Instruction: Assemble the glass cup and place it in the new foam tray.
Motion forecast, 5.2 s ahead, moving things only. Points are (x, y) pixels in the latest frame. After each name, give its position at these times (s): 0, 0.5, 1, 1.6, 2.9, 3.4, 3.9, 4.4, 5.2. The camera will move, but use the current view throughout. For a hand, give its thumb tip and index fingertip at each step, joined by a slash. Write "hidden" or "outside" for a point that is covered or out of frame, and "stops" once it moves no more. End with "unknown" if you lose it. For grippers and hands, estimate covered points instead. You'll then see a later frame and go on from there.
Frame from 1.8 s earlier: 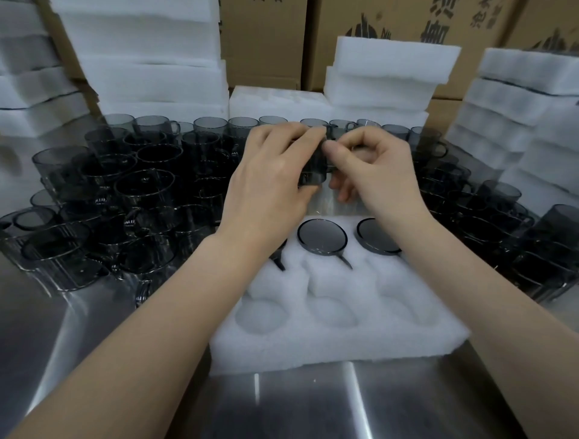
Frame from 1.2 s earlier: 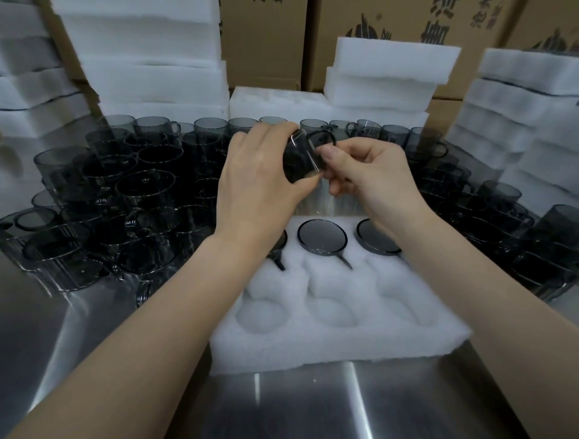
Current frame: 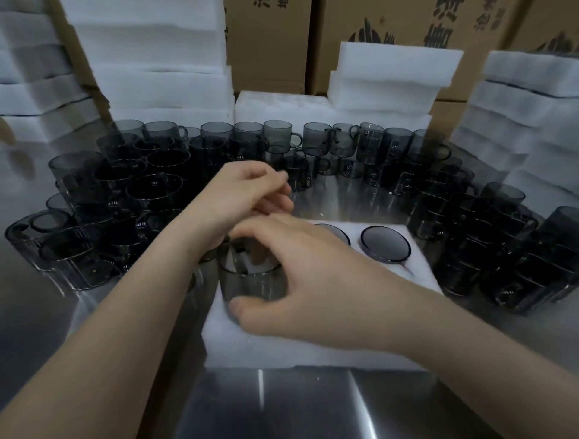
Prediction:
smoky glass cup: (252, 273) (253, 295) (256, 300) stops
smoky glass cup: (298, 172) (298, 172) (298, 172) (303, 181) (299, 171) (310, 167) (302, 164) (310, 177) (288, 157)
left hand: (286, 178)/(286, 197) (294, 218)/(294, 218) (300, 216)/(292, 221) (315, 209)/(298, 181) (316, 197)/(301, 161) (332, 187)/(308, 154) (317, 188)/(300, 150) (324, 207)/(318, 158) (307, 181)/(291, 144)
right hand: (224, 304)/(220, 240) (223, 321)/(240, 263) (296, 145)/(286, 162) (299, 174)/(305, 178) (297, 184)/(304, 162) (334, 138)/(323, 158) (307, 156)/(300, 139) (315, 146)/(309, 155) (314, 140)/(316, 159)

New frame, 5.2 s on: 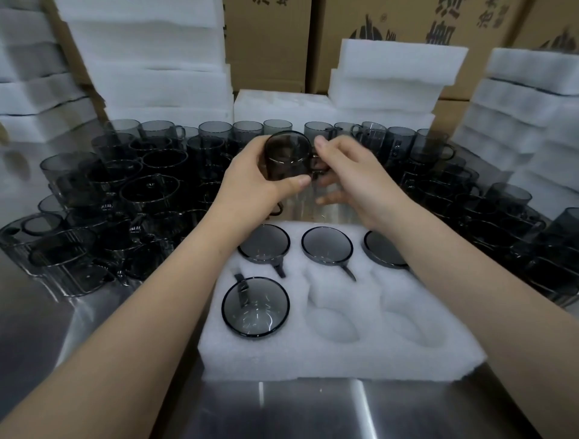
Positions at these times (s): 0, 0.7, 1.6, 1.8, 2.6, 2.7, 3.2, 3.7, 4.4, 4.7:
smoky glass cup: (289, 158) (281, 164) (289, 159) (313, 163) (308, 151) (307, 149) (309, 157) (309, 152) (315, 162) (308, 155)
left hand: (308, 182)/(292, 145) (288, 152)/(288, 153) (314, 179)/(295, 135) (329, 196)/(304, 145) (323, 176)/(295, 138) (322, 178)/(295, 138) (326, 183)/(309, 128) (328, 185)/(296, 112) (315, 193)/(326, 116) (308, 157)/(297, 114)
right hand: (315, 140)/(318, 159) (315, 140)/(305, 163) (303, 150)/(292, 139) (317, 131)/(310, 133) (335, 121)/(306, 124) (332, 122)/(299, 127) (327, 126)/(298, 146) (327, 116)/(290, 145) (317, 142)/(314, 142) (320, 124)/(296, 143)

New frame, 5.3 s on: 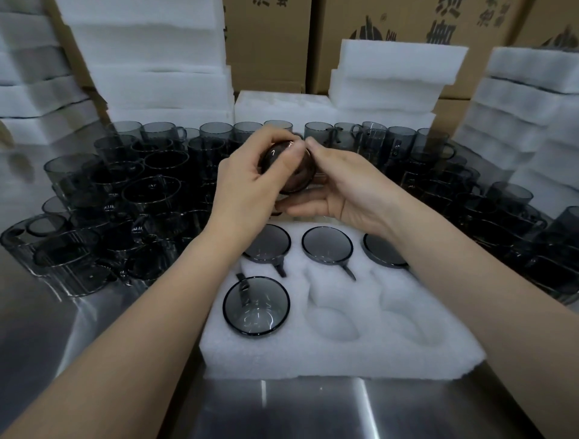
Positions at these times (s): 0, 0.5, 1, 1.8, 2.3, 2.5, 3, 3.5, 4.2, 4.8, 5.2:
smoky glass cup: (289, 167) (297, 167) (303, 165) (324, 298) (336, 308) stops
smoky glass cup: (318, 133) (318, 133) (318, 133) (318, 133) (318, 133) (318, 133) (308, 134) (321, 131) (307, 177) (316, 182) (313, 182)
left hand: (297, 144)/(302, 145) (249, 119)/(284, 129) (275, 138)/(295, 148) (303, 203)/(288, 216) (304, 192)/(294, 206) (309, 209)/(300, 222) (308, 206)/(293, 229) (311, 203)/(296, 168) (319, 202)/(310, 154) (314, 210)/(308, 157) (319, 206)/(310, 163)
right hand: (300, 140)/(278, 163) (305, 149)/(315, 157) (307, 157)/(302, 137) (282, 313)/(284, 254) (330, 183)/(324, 200) (337, 150)/(327, 134) (325, 134)/(320, 138) (329, 130)/(327, 130) (304, 185)/(310, 153) (327, 163)/(312, 154) (303, 187)/(306, 155)

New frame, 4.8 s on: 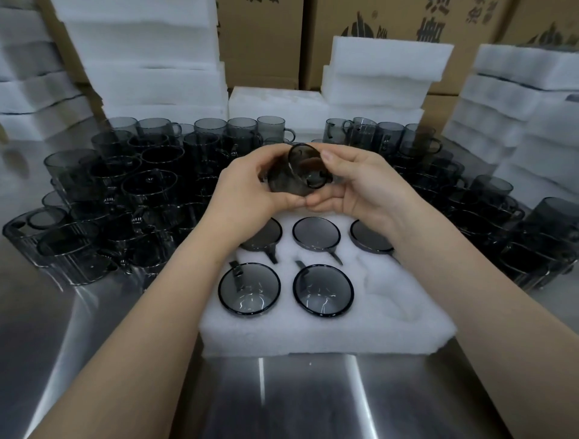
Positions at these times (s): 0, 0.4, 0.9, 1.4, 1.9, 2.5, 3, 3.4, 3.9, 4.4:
smoky glass cup: (298, 170) (294, 169) (298, 169) (285, 167) (273, 162) (280, 167) (291, 170) (302, 175) (292, 167) (304, 158)
left hand: (304, 202)/(298, 151) (309, 198)/(300, 157) (314, 198)/(293, 157) (309, 191)/(290, 135) (284, 163)/(272, 140) (306, 194)/(291, 141) (321, 196)/(291, 143) (332, 198)/(310, 130) (328, 186)/(275, 161) (323, 184)/(297, 132)
right hand: (316, 156)/(302, 149) (292, 180)/(296, 149) (328, 135)/(312, 157) (309, 146)/(318, 181) (313, 154)/(297, 164) (325, 128)/(310, 172) (294, 159)/(289, 145) (296, 161)/(290, 150) (316, 135)/(291, 142) (327, 123)/(294, 150)

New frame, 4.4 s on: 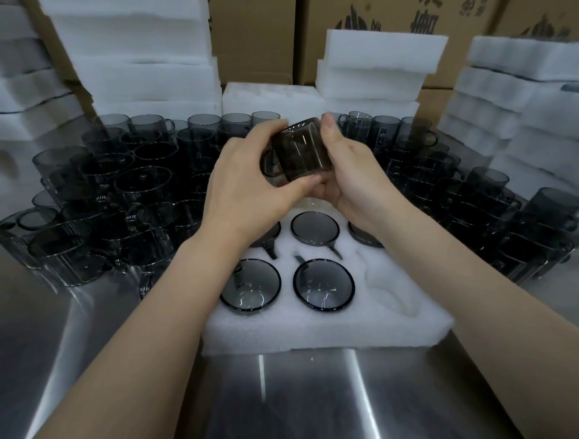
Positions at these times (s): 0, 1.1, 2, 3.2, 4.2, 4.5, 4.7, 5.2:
smoky glass cup: (301, 150) (303, 164) (297, 152) (289, 161) (360, 202) (396, 236) (386, 239) (374, 251)
white foam tray with cups: (324, 276) (324, 276) (324, 276) (324, 276) (324, 276) (325, 260) (324, 252) (324, 252)
left hand: (322, 177)/(294, 125) (325, 192)/(305, 118) (302, 190)/(296, 135) (309, 192)/(294, 132) (312, 218)/(316, 212) (305, 205)/(312, 203) (305, 200)/(312, 198) (302, 198)/(310, 197)
right hand: (324, 115)/(290, 144) (314, 129)/(286, 136) (314, 135)/(315, 125) (293, 161)/(298, 145) (336, 188)/(324, 167) (361, 225)/(354, 206) (348, 234)/(342, 207) (345, 266)/(339, 212)

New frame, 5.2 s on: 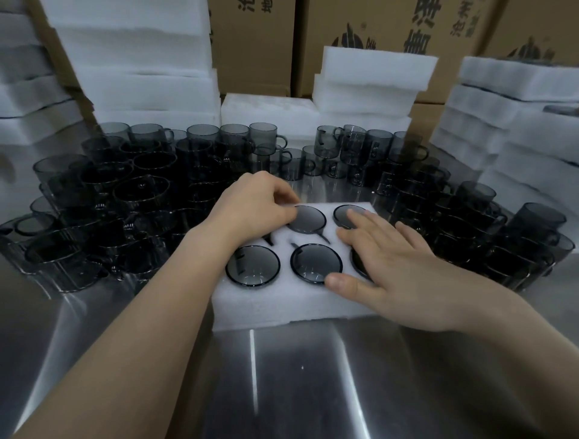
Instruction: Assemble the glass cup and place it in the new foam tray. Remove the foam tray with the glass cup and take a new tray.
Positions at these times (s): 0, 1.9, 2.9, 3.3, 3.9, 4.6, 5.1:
white foam tray with cups: (316, 262) hidden hidden (563, 100) hidden hidden hidden
white foam tray: (378, 68) (378, 68) (378, 68) (378, 68) (370, 57) (379, 44) (329, 165)

